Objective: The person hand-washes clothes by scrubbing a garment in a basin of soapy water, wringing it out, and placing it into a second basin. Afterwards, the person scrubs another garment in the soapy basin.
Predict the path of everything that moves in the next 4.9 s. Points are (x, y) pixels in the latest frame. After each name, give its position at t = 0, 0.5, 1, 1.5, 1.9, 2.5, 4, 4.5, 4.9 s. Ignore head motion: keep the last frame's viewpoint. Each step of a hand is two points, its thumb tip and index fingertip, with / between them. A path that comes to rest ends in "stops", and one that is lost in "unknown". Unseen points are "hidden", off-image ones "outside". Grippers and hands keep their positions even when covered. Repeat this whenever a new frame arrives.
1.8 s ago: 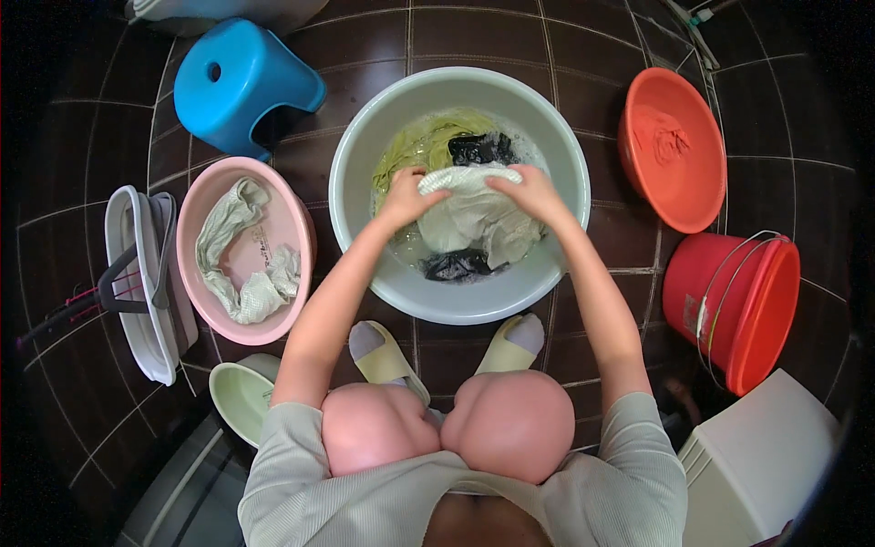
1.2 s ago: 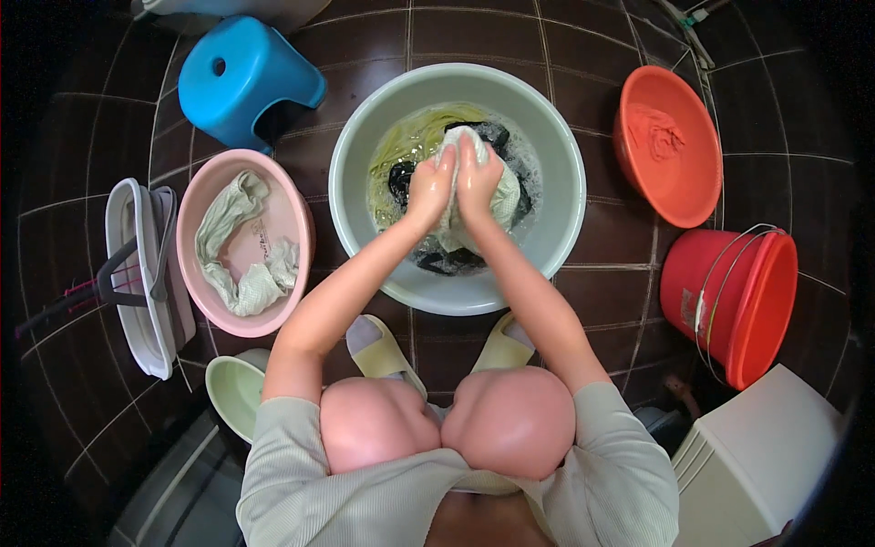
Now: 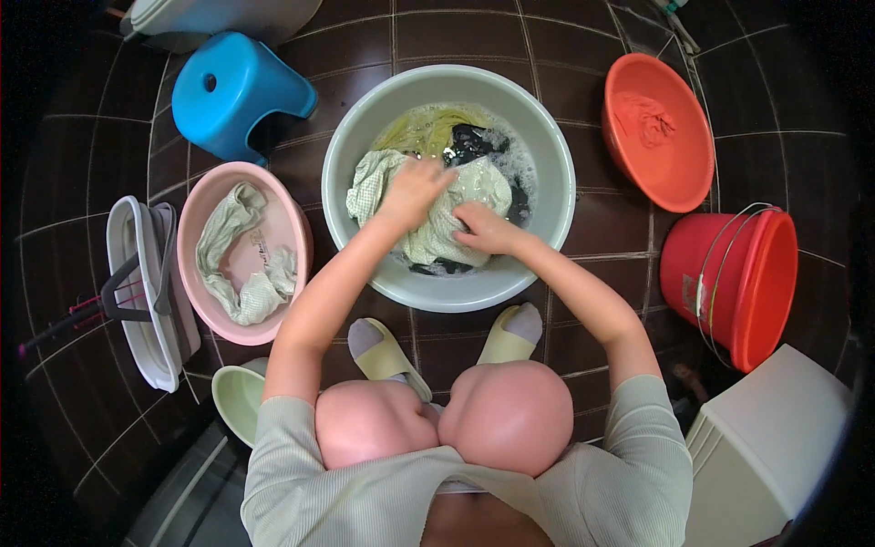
pale green checked garment: (440, 208) (447, 210) (437, 215) (444, 202) (410, 200) (424, 203) (443, 199) (409, 199) (412, 211)
left hand: (424, 200)/(448, 172) (442, 206)/(448, 197) (439, 175)/(428, 160) (429, 164)/(418, 166) (446, 165)/(449, 173) (462, 184)/(462, 193) (443, 202)/(433, 169) (453, 162)/(448, 164) (447, 173)/(451, 189)
right hand: (457, 237)/(459, 220) (481, 212)/(475, 200) (447, 177)/(453, 165) (465, 163)/(476, 160) (453, 160)/(464, 166) (471, 152)/(470, 165) (469, 177)/(474, 161) (452, 185)/(466, 185) (455, 170)/(447, 181)

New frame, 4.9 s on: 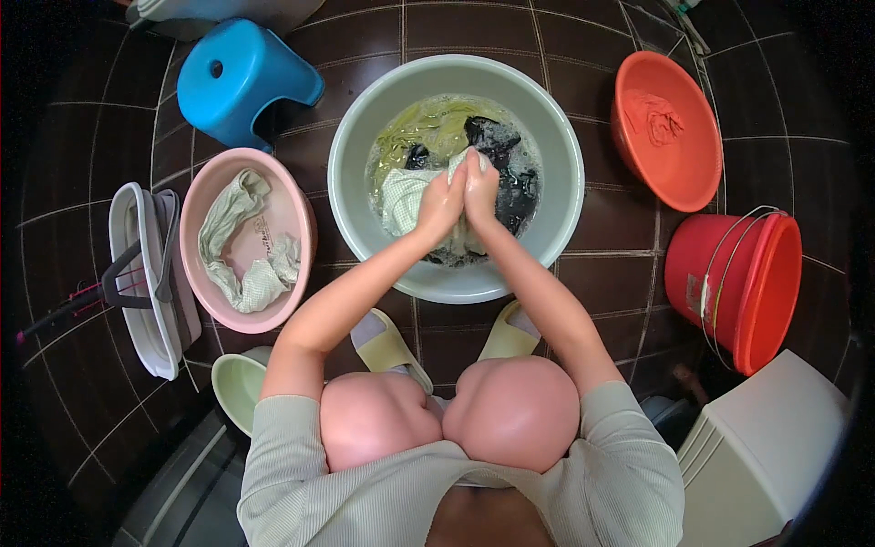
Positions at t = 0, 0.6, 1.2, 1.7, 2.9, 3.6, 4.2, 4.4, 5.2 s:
pale green checked garment: (417, 201) (441, 205) (444, 204) (445, 199) (408, 216) (440, 200) (444, 196) (424, 209) (453, 179)
left hand: (454, 163)/(457, 180) (409, 187)/(394, 197) (443, 213)/(459, 184) (454, 164)/(433, 152) (433, 156)/(443, 168) (432, 162)/(430, 150) (445, 154)/(432, 150) (456, 149)/(458, 161) (446, 186)/(442, 149)
right hand: (462, 161)/(454, 171) (484, 184)/(484, 163) (484, 205)/(483, 179) (471, 160)/(486, 156) (441, 157)/(442, 168) (465, 157)/(476, 157) (478, 149)/(489, 154) (460, 163)/(462, 179) (490, 163)/(493, 147)

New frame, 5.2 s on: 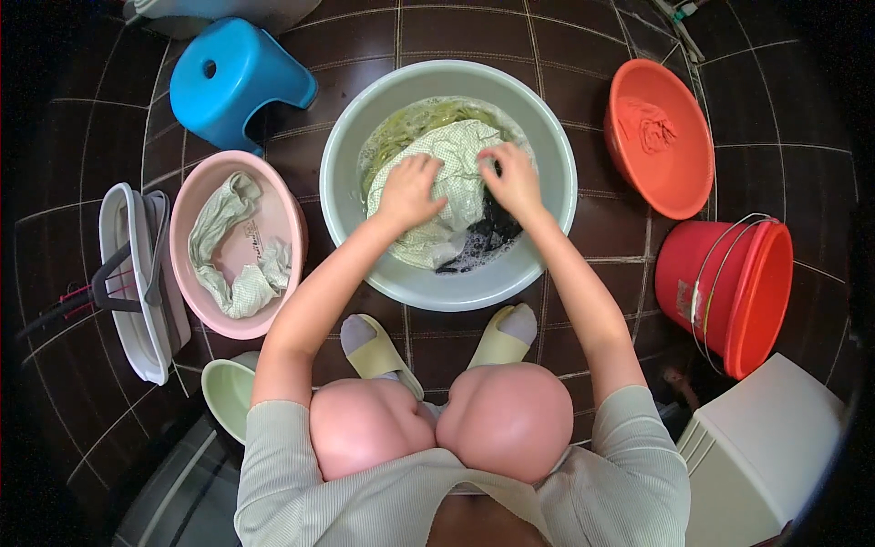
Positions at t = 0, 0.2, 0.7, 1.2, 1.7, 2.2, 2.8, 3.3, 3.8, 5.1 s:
pale green checked garment: (444, 185) (440, 189) (428, 204) (425, 203) (418, 216) (455, 184) (456, 175) (446, 170) (439, 153) (455, 147)
left hand: (437, 192)/(435, 154) (423, 207)/(433, 173) (430, 165)/(424, 167) (435, 161)/(429, 163) (448, 154)/(460, 168) (452, 169)/(440, 161) (426, 261)/(433, 225) (399, 188)/(407, 174) (436, 109)/(443, 104) (501, 200)/(479, 193)
right hand: (482, 169)/(485, 153) (465, 203)/(466, 178) (465, 164)/(479, 157) (458, 157)/(471, 155) (453, 156)/(448, 162) (493, 133)/(500, 139) (457, 244)/(459, 233) (541, 135)/(565, 145) (408, 201)/(448, 166) (504, 140)/(493, 127)

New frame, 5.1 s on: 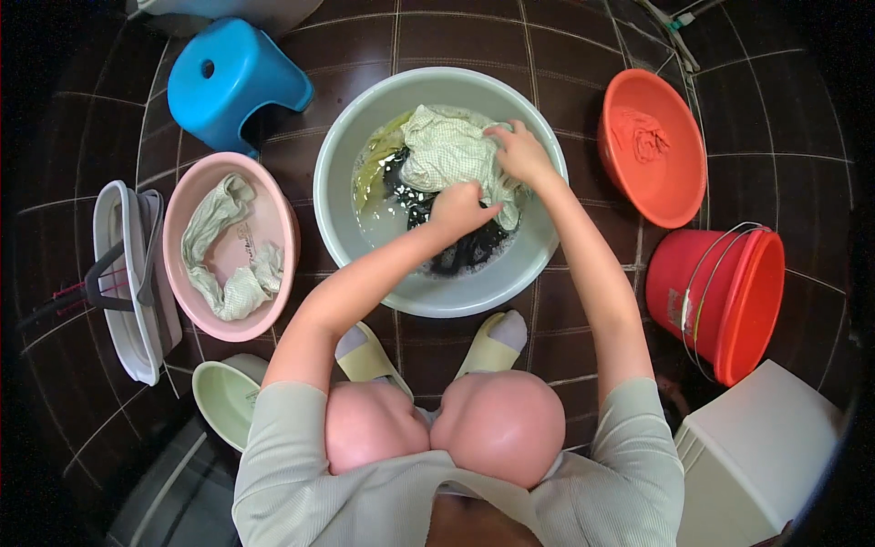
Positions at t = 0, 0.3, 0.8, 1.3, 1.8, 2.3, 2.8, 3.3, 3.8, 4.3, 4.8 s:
pale green checked garment: (454, 155) (459, 156) (464, 186) (465, 160) (517, 65) (573, 52) (458, 166) (446, 184) (452, 152) (440, 155) (396, 117)
left hand: (497, 208)/(477, 201) (501, 206)/(489, 199) (444, 193)/(444, 174) (372, 151)/(373, 139) outside outside (440, 190)/(443, 167) (434, 193)/(434, 170) (409, 128)/(419, 139) (421, 118)/(435, 107) (333, 58)/(358, 50)
right hand: (503, 148)/(492, 136) (513, 174)/(496, 158) (504, 147)/(495, 145) (574, 120)/(566, 120) (697, 22)/(667, 16) (764, 40)/(729, 14) (455, 182)/(455, 170) (448, 163)/(454, 155) (494, 128)/(487, 125) (480, 186)/(478, 143) (440, 168)/(442, 148)

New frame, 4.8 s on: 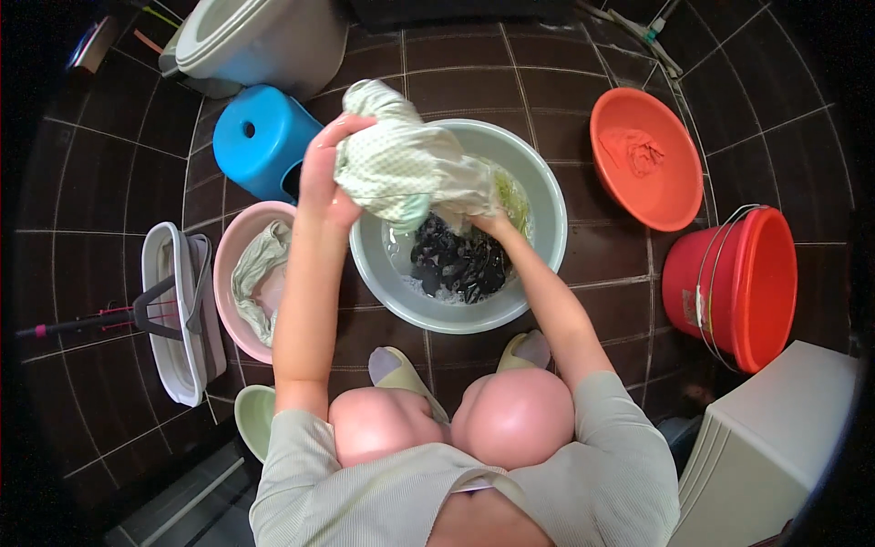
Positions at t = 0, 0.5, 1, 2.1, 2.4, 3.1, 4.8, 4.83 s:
pale green checked garment: (410, 164) (461, 202) (449, 195) (452, 236) (459, 239) (460, 228) (486, 250) (485, 249)
left hand: (355, 123)/(370, 117) (398, 205)/(401, 197) (463, 236)/(461, 202) (464, 255)/(469, 243) (473, 263)/(463, 240) (441, 234)/(451, 211) (506, 292)/(505, 288) (504, 291)/(504, 287)
right hand: (456, 208)/(457, 190) (517, 188)/(519, 162) (451, 175)/(447, 131) (456, 219)/(470, 182) (449, 211)/(455, 201) (450, 228)/(463, 213) (466, 235)/(471, 247) (469, 234)/(473, 245)

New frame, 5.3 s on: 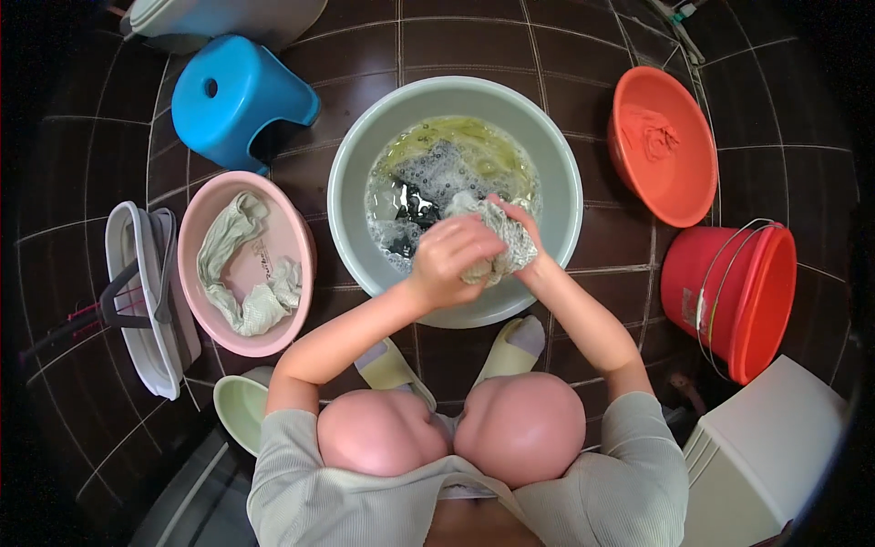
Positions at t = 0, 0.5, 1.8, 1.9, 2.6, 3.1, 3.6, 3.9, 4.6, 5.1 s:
pale green checked garment: (498, 239) (483, 206) (494, 241) (492, 237) (458, 230) (468, 198) (444, 247) (439, 219) (448, 221) (427, 221)
left hand: (482, 260)/(494, 247) (415, 191)/(485, 205) (508, 217)/(505, 203) (506, 216)/(500, 200) (470, 221)/(463, 180) (467, 223)/(423, 159) (422, 197)/(475, 210) (442, 208)/(458, 208) (489, 238)/(485, 199) (455, 219)/(452, 203)
right hand: (503, 202)/(483, 199) (481, 229)/(486, 217) (512, 199)/(477, 195) (516, 197)/(480, 192) (485, 205)/(470, 157) (452, 219)/(473, 174) (451, 322)/(431, 314) (453, 288)/(490, 252) (489, 200)/(463, 202) (491, 216)/(475, 205)

